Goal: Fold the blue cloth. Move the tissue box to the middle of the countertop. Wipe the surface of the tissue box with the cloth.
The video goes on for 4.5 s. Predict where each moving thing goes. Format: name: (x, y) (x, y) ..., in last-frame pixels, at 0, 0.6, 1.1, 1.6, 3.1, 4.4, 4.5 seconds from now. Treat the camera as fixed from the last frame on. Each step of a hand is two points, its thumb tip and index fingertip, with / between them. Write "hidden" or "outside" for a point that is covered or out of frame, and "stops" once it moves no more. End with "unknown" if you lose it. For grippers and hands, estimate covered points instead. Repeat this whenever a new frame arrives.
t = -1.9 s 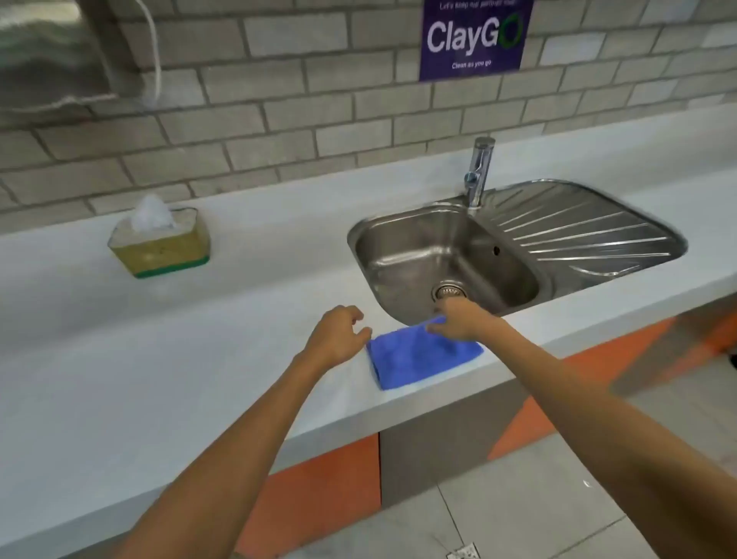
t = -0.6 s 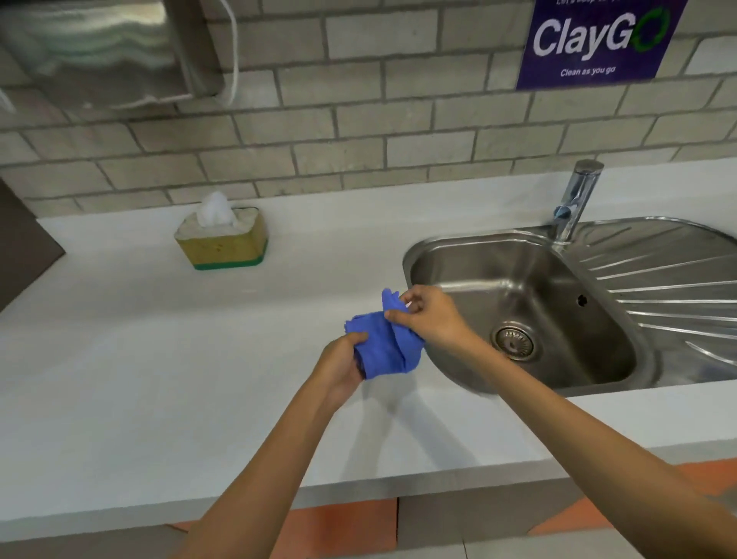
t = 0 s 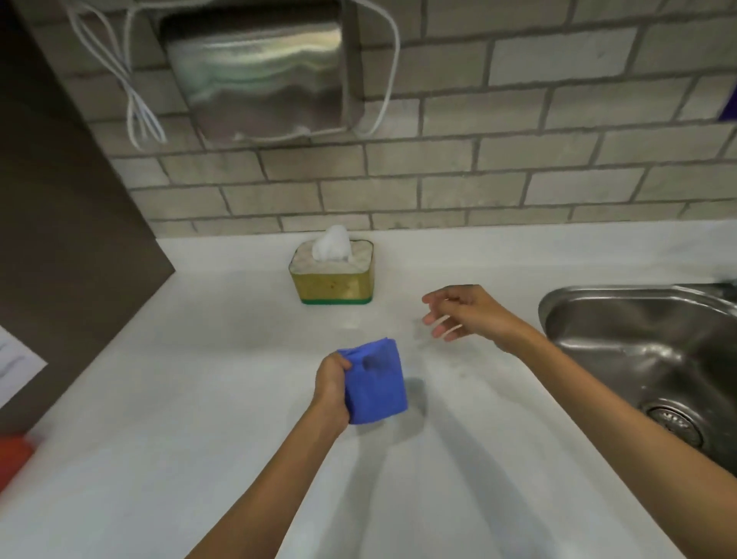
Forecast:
blue cloth: (373, 382) (266, 305) (280, 297) (299, 348) (326, 363) (415, 318) (412, 316)
yellow and green tissue box: (333, 273) (333, 273) (332, 272) (366, 315) (417, 340) (418, 334) (419, 334)
left hand: (353, 368)/(363, 361) (244, 262)/(277, 275) (266, 258)/(279, 274) (287, 292)/(290, 326) (312, 352)/(323, 339) (431, 311)/(399, 325) (423, 306)/(391, 323)
right hand: (435, 306)/(422, 306) (358, 281)/(376, 242) (353, 283)/(367, 236) (395, 333)/(408, 271) (457, 320)/(451, 293) stops

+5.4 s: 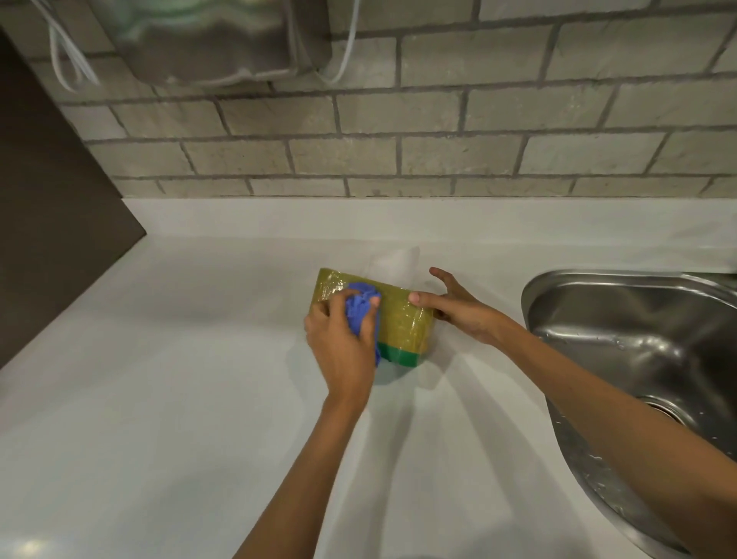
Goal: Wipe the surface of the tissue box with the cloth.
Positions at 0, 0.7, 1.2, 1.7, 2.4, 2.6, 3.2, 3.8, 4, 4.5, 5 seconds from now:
blue cloth: (363, 313) (405, 340) (370, 355) (385, 361) (334, 377) (372, 412) (349, 371) (339, 339) (339, 342) (339, 320) (402, 319)
yellow and green tissue box: (375, 317) (376, 319) (385, 312) (404, 317) (407, 335) (407, 335) (413, 333) (416, 331) (416, 329) (417, 328) (419, 315)
left hand: (372, 298)/(354, 297) (414, 351)/(399, 325) (357, 324)/(359, 334) (379, 352)/(375, 346) (325, 365)/(330, 372) (362, 403)/(366, 409) (344, 359)/(344, 367) (337, 326)/(341, 333) (338, 330)/(345, 336) (345, 302)/(344, 298) (403, 339)/(402, 309)
right hand: (405, 301)/(423, 269) (412, 303)/(433, 267) (408, 303)/(443, 252) (402, 352)/(453, 275) (460, 319)/(467, 297) (459, 267)/(459, 256) (477, 287)/(465, 309) (463, 375)/(484, 279) (453, 365)/(465, 271) (451, 306)/(450, 307) (453, 288)/(465, 291)

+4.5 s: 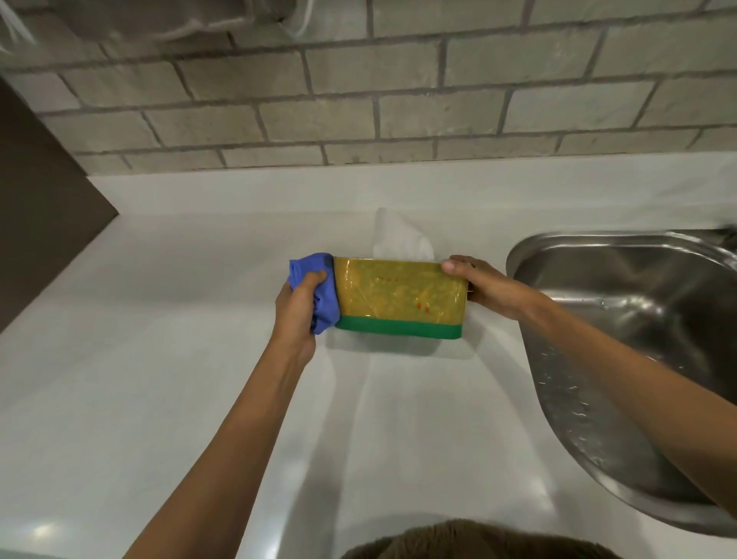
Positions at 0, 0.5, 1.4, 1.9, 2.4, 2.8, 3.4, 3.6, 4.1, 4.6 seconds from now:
blue cloth: (318, 292) (380, 287) (415, 318) (390, 310) (359, 285) (370, 272) (388, 288) (388, 305) (381, 331) (375, 333)
yellow and green tissue box: (398, 296) (402, 284) (392, 295) (395, 298) (393, 293) (391, 284) (385, 286) (387, 288) (392, 284) (403, 290)
left hand: (324, 274)/(322, 269) (380, 307)/(380, 277) (408, 345)/(417, 307) (387, 338)/(392, 299) (357, 321)/(356, 282) (389, 271)/(369, 258) (397, 286)/(383, 270) (388, 301)/(378, 284) (379, 329)/(381, 307) (352, 301)/(367, 309)
right hand: (432, 272)/(433, 274) (434, 254)/(447, 258) (430, 265)/(444, 241) (430, 270)/(446, 240) (425, 270)/(446, 238) (428, 253)/(456, 233) (407, 260)/(449, 226) (410, 265)/(452, 225) (406, 272)/(465, 220) (386, 320)/(466, 241)

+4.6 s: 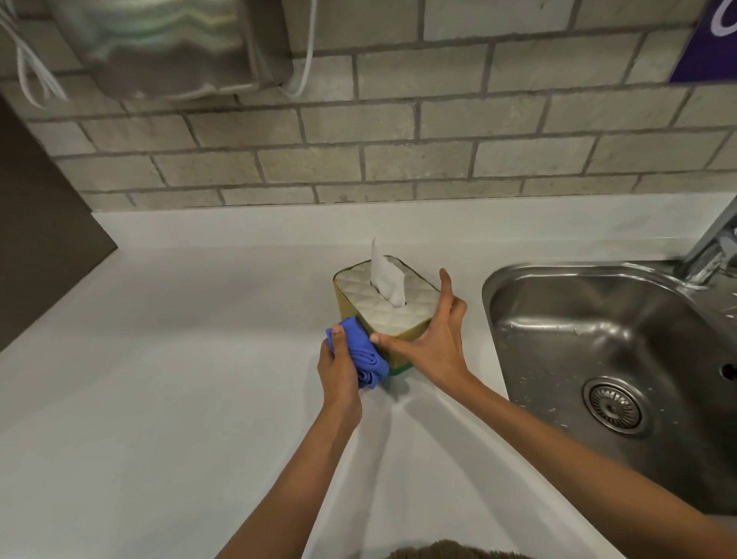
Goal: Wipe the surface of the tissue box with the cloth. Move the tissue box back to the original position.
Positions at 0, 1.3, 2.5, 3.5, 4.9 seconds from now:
blue cloth: (360, 353) (326, 324) (331, 386) outside (518, 500)
yellow and green tissue box: (386, 312) (387, 307) (345, 328) (345, 328) (297, 306)
left hand: (339, 322)/(353, 330) (323, 292)/(331, 304) (299, 332)/(361, 342) (555, 528)/(550, 509) (242, 310)/(254, 314)
right hand: (370, 339)/(441, 268) (414, 294)/(411, 295) (322, 411)/(339, 378) outside (372, 282)/(363, 286)

